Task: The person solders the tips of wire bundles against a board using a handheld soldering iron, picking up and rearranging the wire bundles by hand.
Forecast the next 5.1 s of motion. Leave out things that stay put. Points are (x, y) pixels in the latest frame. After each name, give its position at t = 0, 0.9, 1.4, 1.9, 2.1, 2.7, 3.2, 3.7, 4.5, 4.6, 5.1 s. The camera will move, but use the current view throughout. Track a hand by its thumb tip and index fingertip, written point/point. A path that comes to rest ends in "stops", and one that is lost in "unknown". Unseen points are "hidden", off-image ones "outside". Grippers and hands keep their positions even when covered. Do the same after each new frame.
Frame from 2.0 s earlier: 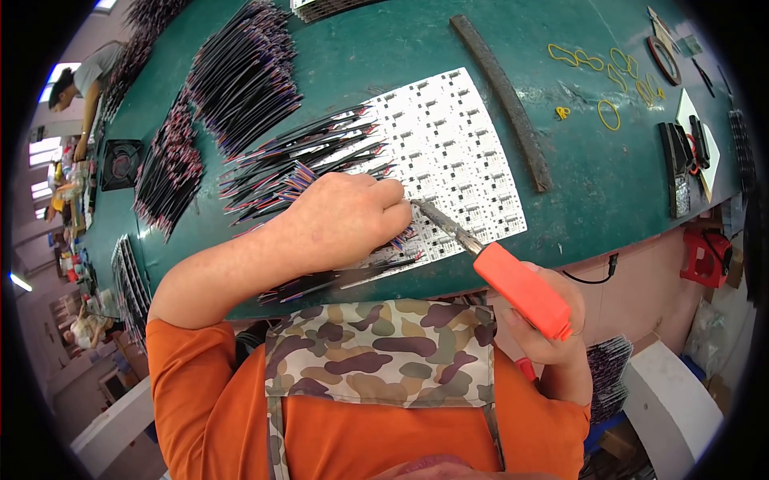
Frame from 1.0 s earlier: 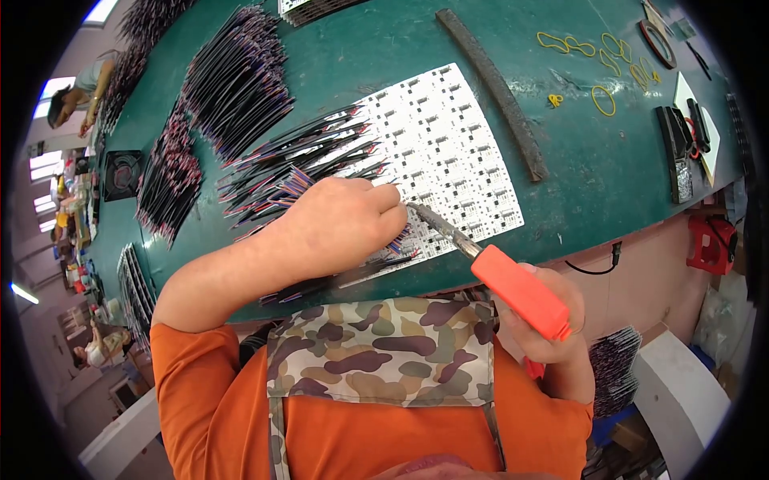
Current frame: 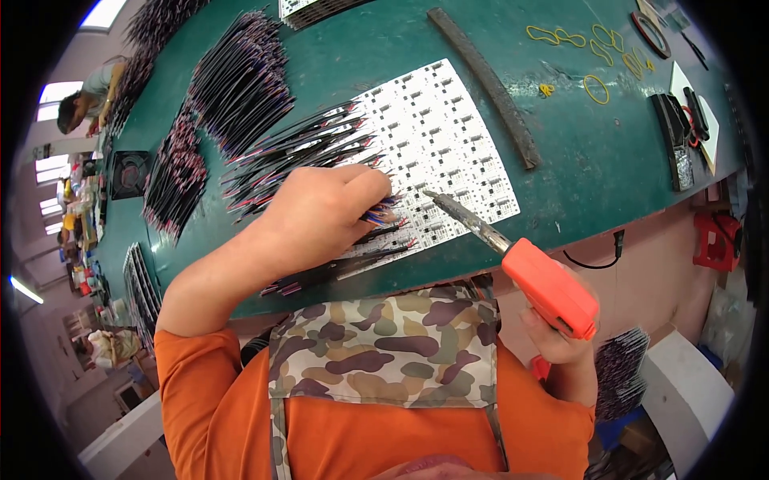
orange soldering gun: (543, 282) (523, 282) (515, 286) (526, 282) (529, 283) (517, 291) (531, 299) (545, 306) (561, 284) (562, 278) (549, 193)
bundle of black wires with blue-purple tips: (342, 206) (350, 217) (350, 215) (348, 210) (348, 211) (351, 220) (352, 225) (325, 202) (147, 153) (124, 182) (232, 213)
left hand: (384, 214)/(373, 197) (382, 231)/(400, 209) (381, 229)/(398, 209) (378, 225)/(395, 207) (371, 226)/(395, 206) (381, 236)/(400, 217) (384, 241)/(401, 221) (368, 204)/(387, 173) (100, 133)/(121, 104) (75, 175)/(91, 152) (253, 199)/(248, 200)
right hand: (528, 309)/(538, 276) (514, 305)/(520, 271) (511, 305)/(521, 271) (513, 309)/(519, 274) (516, 312)/(531, 269) (510, 316)/(522, 274) (515, 322)/(532, 285) (524, 331)/(542, 300) (528, 316)/(534, 287) (533, 309)/(537, 282) (516, 237)/(525, 186)

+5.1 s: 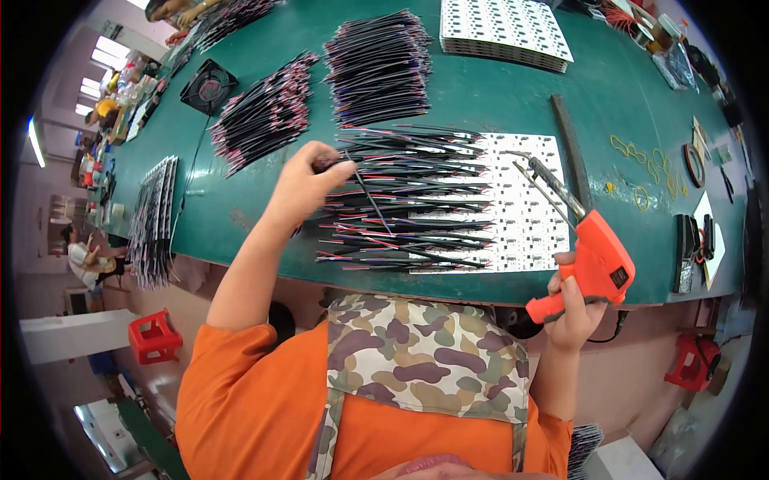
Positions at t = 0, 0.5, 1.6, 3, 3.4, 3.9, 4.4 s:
orange soldering gun: (600, 254) (584, 226) (598, 242) (555, 344) stops
bundle of black wires with blue-purple tips: (322, 168) (307, 173) (271, 164) (447, 245) stops
left hand: (352, 165)/(341, 164) (325, 140)/(314, 127) (275, 149)/(276, 137) (466, 262)/(483, 254) stops
right hand: (568, 279)/(584, 245) (561, 245)/(571, 214) (579, 264)/(586, 236) (530, 369)/(550, 340) (531, 367)/(547, 342) (536, 362)/(549, 341) (535, 362)/(547, 332)

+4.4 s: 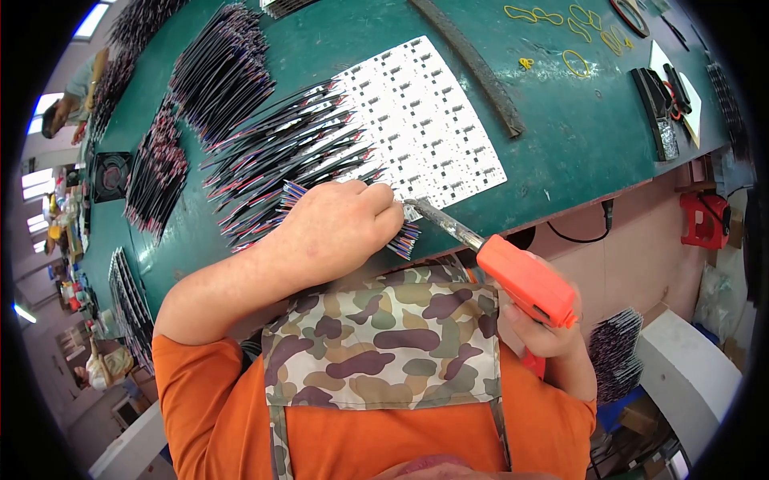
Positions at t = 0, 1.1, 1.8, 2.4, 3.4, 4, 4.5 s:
orange soldering gun: (520, 276) (518, 283) (565, 263) (593, 133) (523, 24) (524, 37) (526, 40)
bundle of black wires with blue-purple tips: (350, 218) (351, 227) (351, 226) (112, 172) hidden hidden hidden
left hand: (377, 229)/(394, 206) (379, 239)/(380, 229) (379, 239)/(390, 220) (119, 156)/(117, 158) (162, 80)/(149, 66) (136, 174)/(128, 154) (154, 204)/(141, 173)
right hand: (511, 306)/(512, 268) (509, 311)/(511, 279) (534, 302)/(539, 268) (573, 181)/(572, 126) (511, 68)/(506, 29) (510, 76)/(507, 44) (513, 76)/(510, 40)

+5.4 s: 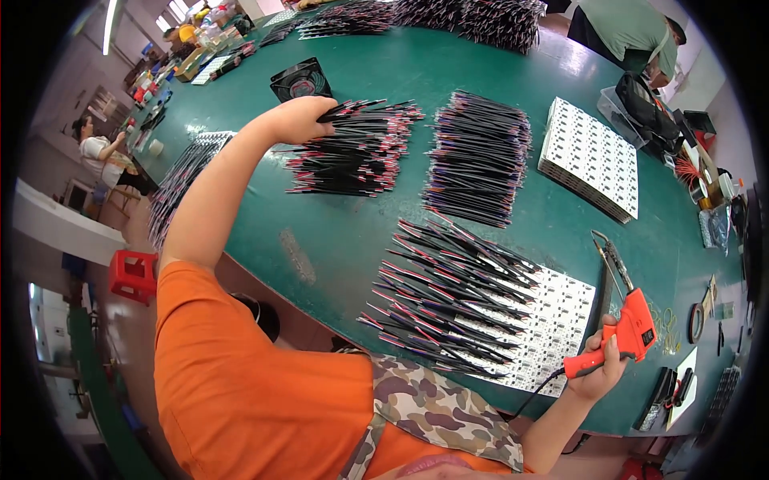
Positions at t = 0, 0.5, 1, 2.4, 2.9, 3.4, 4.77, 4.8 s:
orange soldering gun: (633, 322) (633, 320) (632, 322) (587, 245) (616, 304) (604, 315) (607, 349) (606, 351)
bundle of black wires with red-white tips: (333, 115) (325, 142) (299, 137) (514, 193) (337, 172) (347, 197) (517, 256) (515, 257)
left hand: (334, 131)/(333, 118) (320, 159)/(325, 137) (289, 154)/(295, 138) (547, 215)/(540, 219) (355, 168)/(363, 167) (362, 188)/(364, 181) (523, 276)/(547, 274) (522, 279)/(545, 278)
right hand: (615, 335)/(625, 315) (614, 335)/(624, 315) (613, 336)/(624, 315) (556, 265)/(607, 239) (589, 316)/(616, 300) (577, 331)/(595, 312) (589, 372)/(602, 346) (587, 373)/(599, 347)

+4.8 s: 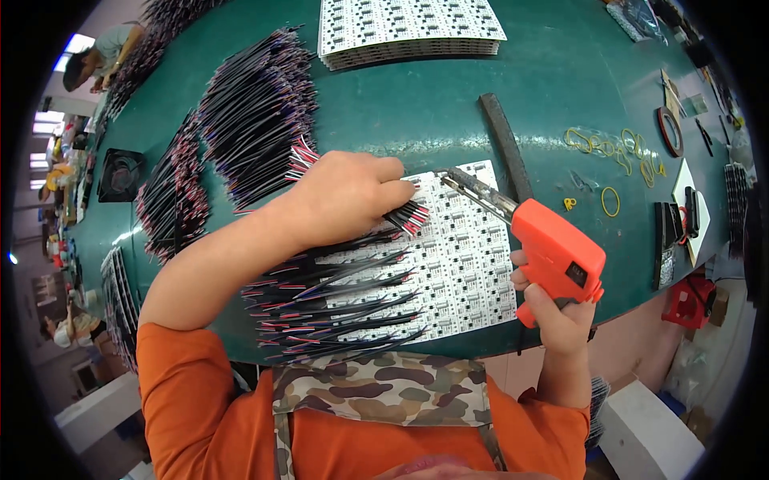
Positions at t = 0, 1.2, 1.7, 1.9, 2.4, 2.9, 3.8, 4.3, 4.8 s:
orange soldering gun: (552, 244) (538, 255) (533, 255) (532, 255) (532, 257) (529, 260) (531, 264) (531, 267) (561, 260)
bundle of black wires with red-white tips: (358, 190) (364, 189) (365, 187) (363, 186) (363, 188) (364, 191) (366, 186) (366, 186) (359, 162)
left hand: (383, 209)/(410, 190) (395, 205)/(399, 197) (396, 203)/(401, 197) (395, 202)/(400, 196) (391, 205)/(412, 191) (398, 205)/(412, 192) (397, 203)/(402, 197) (400, 204)/(401, 199) (378, 179)/(425, 159)
right hand: (534, 288)/(540, 241) (518, 300)/(534, 243) (516, 301)/(528, 246) (514, 300)/(525, 250) (515, 302)/(526, 250) (512, 298)/(529, 246) (514, 309)/(524, 263) (514, 306)/(532, 253) (537, 304)/(548, 262)

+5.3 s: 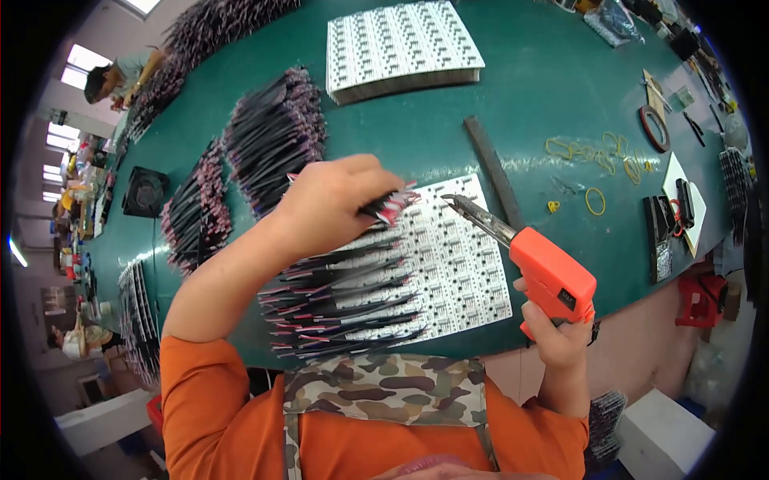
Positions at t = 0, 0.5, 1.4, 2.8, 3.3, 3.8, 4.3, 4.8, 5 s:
orange soldering gun: (548, 269) (537, 275) (527, 270) (525, 277) (536, 277) (525, 280) (522, 281) (522, 283) (542, 281)
bundle of black wires with red-white tips: (354, 198) (366, 227) (370, 227) stops
left hand: (385, 207)/(397, 186) (387, 240)/(410, 224) (395, 240)/(415, 224) (394, 238)/(416, 223) (399, 234)/(403, 230) (393, 238)/(414, 226) (391, 237)/(414, 229) (398, 236)/(402, 230) (391, 236)/(414, 226)
right hand: (528, 308)/(537, 271) (525, 309)/(526, 278) (517, 302)/(519, 271) (515, 313)/(523, 263) (522, 314)/(532, 265) (515, 315)/(523, 265) (513, 315)/(522, 267) (514, 318)/(522, 272) (524, 319)/(535, 271)

